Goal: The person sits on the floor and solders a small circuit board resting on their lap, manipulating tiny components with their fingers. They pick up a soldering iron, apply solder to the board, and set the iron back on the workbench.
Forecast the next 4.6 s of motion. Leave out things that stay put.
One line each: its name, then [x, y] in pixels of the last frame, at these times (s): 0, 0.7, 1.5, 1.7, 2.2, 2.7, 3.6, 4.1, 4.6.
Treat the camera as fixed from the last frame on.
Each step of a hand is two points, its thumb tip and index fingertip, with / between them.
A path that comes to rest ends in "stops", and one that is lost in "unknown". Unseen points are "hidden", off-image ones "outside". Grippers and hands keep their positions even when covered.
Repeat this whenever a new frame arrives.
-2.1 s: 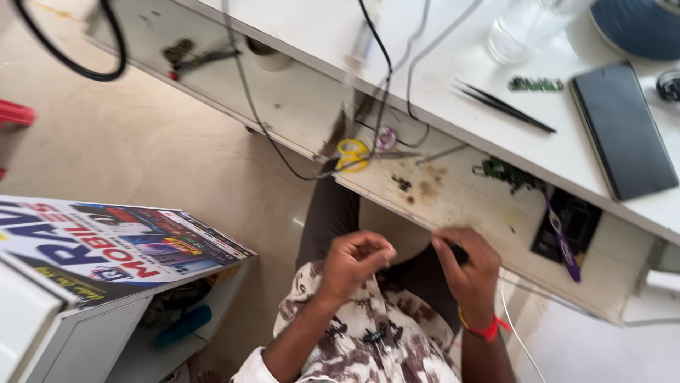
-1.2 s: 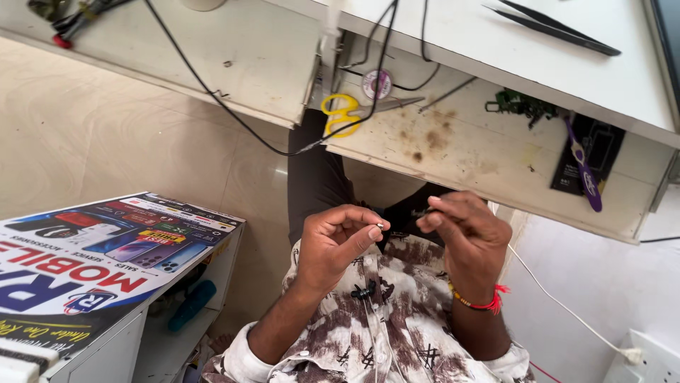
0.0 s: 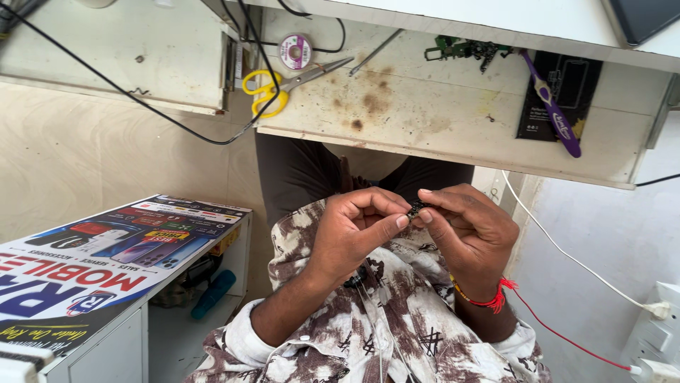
small black circuit board: [415, 210] [410, 216] [402, 217] [401, 214] [402, 211] [403, 208] [415, 217] stops
left hand: [401, 220]/[402, 217] [396, 227]/[396, 223] [390, 226]/[391, 223] [390, 224]/[389, 223] [390, 219]/[391, 210] [392, 215]/[393, 205] [388, 223]/[389, 209] [388, 229]/[394, 221] [387, 229]/[396, 210]
right hand: [425, 211]/[428, 192] [420, 216]/[423, 200] [414, 215]/[417, 200] [413, 213]/[417, 199] [409, 213]/[416, 198] [410, 211]/[417, 199] [426, 216]/[429, 204] [422, 217]/[424, 205] [424, 221]/[432, 209]

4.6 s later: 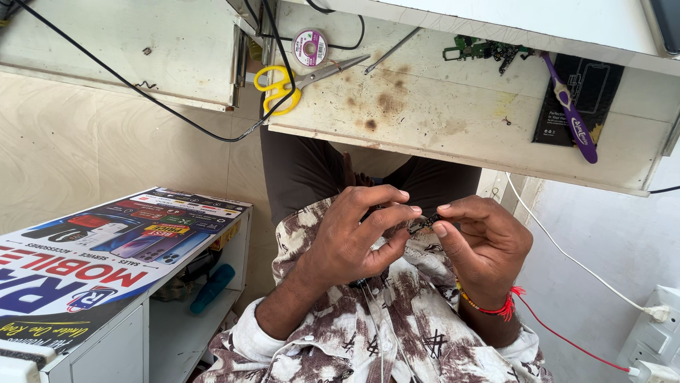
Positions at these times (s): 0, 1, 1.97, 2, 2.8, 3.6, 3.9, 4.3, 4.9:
small black circuit board: [430, 219] [435, 225] [468, 275] [468, 275] [476, 286] [489, 306] [490, 308] [487, 311] [489, 316]
tiny silver metal connector: hidden hidden [454, 275] [454, 275] hidden hidden hidden [464, 310] [466, 315]
left hand: [402, 229]/[414, 211] [417, 246]/[420, 226] [446, 289]/[443, 276] [447, 290]/[444, 277] [449, 295]/[449, 286] [459, 310]/[452, 300] [461, 316]/[457, 304] [459, 319]/[438, 304] [459, 329]/[439, 302]
right hand: [440, 222]/[449, 210] [445, 223]/[451, 212] [488, 273]/[492, 264] [490, 275]/[494, 265] [497, 285]/[504, 272] [512, 318]/[526, 289] [509, 317]/[525, 290] [509, 321]/[522, 291] [517, 331]/[527, 297]

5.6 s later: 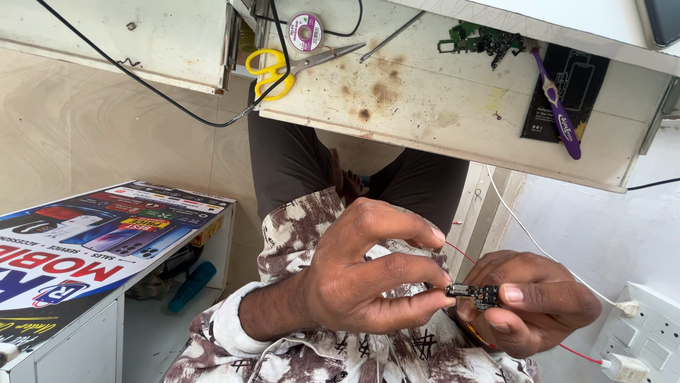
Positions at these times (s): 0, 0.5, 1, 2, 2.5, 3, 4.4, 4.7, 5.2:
small black circuit board: [479, 295] [479, 293] [477, 289] [475, 285] hidden hidden [474, 272] [493, 240] [504, 207]
tiny silver metal connector: [459, 288] [459, 286] [457, 282] [454, 279] hidden hidden [463, 243] hidden hidden
left hand: [447, 301]/[436, 279] [446, 299]/[434, 276] [446, 294]/[434, 273] [446, 291]/[435, 271] [408, 215]/[405, 197] [389, 197]/[386, 180] [432, 265]/[448, 254] [398, 230]/[390, 205] [267, 187]/[279, 195]

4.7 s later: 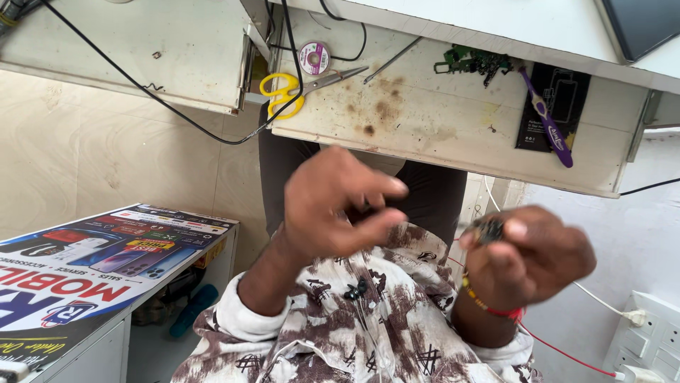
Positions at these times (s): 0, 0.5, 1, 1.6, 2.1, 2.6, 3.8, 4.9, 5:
small black circuit board: [489, 230] [496, 207] [619, 334] hidden hidden hidden hidden hidden [367, 239]
left hand: [398, 223]/[389, 197] [267, 193]/[279, 203] [319, 208]/[315, 212] [443, 280]/[462, 279] [494, 186]/[538, 193] [514, 91]/[534, 88] [452, 106]/[456, 102] [337, 263]/[339, 251] [360, 262]/[362, 250]
right hand: [505, 240]/[520, 225] [504, 213]/[514, 210] [630, 339]/[651, 347] [441, 277]/[449, 270] [515, 217]/[519, 212] [481, 224]/[482, 224] [447, 199]/[450, 198] [408, 226]/[406, 218] [413, 232]/[412, 225]

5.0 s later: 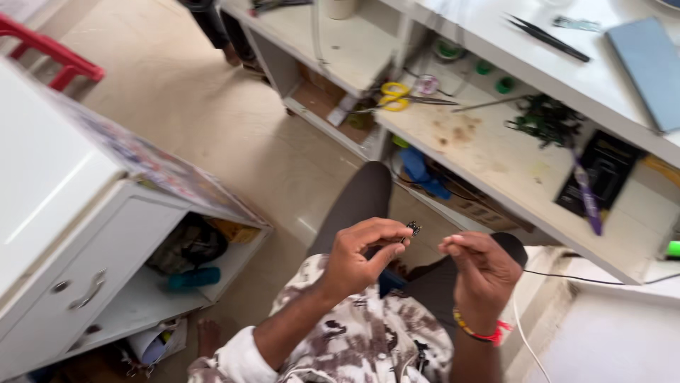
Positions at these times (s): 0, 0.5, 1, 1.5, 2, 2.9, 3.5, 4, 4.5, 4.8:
small black circuit board: [413, 228] [524, 239] [493, 199] [482, 194] [504, 208] [532, 200] stops
tiny silver metal connector: hidden [496, 272] [487, 259] [478, 246] [492, 242] [507, 240] [509, 237] hidden hidden hidden
left hand: [398, 248]/[406, 234] [488, 263]/[508, 235] [464, 229]/[474, 216] [470, 220]/[484, 205] [484, 240]/[494, 215] [503, 224]/[525, 200] [505, 227]/[523, 202] [515, 207]/[530, 193] [517, 214]/[527, 206] [515, 203]/[515, 196]
right hand: [453, 246]/[456, 239] [505, 275]/[513, 265] [487, 255]/[497, 247] [483, 237]/[492, 230] [502, 241]/[510, 232] [517, 241]/[534, 224] [515, 238]/[535, 224] [519, 221]/[529, 209] [517, 232]/[517, 224] [510, 226]/[516, 215]

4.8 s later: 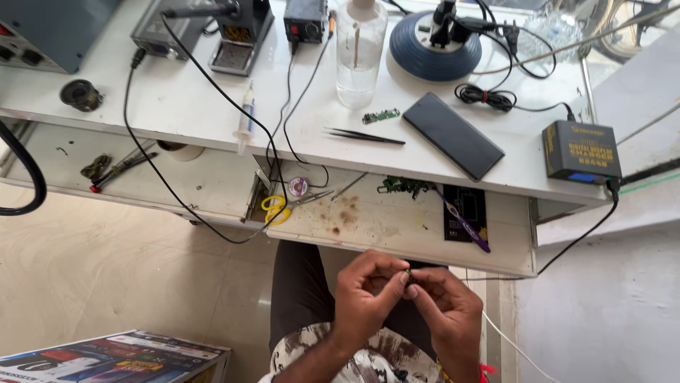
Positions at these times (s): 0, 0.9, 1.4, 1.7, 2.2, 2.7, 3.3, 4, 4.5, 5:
small black circuit board: [409, 277] [396, 233] [383, 232] stops
left hand: [404, 275]/[402, 267] [347, 245]/[348, 238] [338, 308]/[339, 302] [329, 327]/[329, 320] [343, 292]/[342, 286] [349, 234]/[344, 223] [373, 289]/[393, 263] [399, 319]/[418, 307] [411, 367]/[429, 330] [398, 358]/[414, 325]
right hand: [414, 288]/[415, 274] [407, 243]/[404, 237] [398, 239]/[395, 233] [396, 235]/[393, 228] [408, 273]/[405, 271] [370, 308]/[367, 304] [361, 309]/[364, 271] [360, 320]/[365, 286] [365, 306]/[366, 303] [362, 308]/[363, 300]

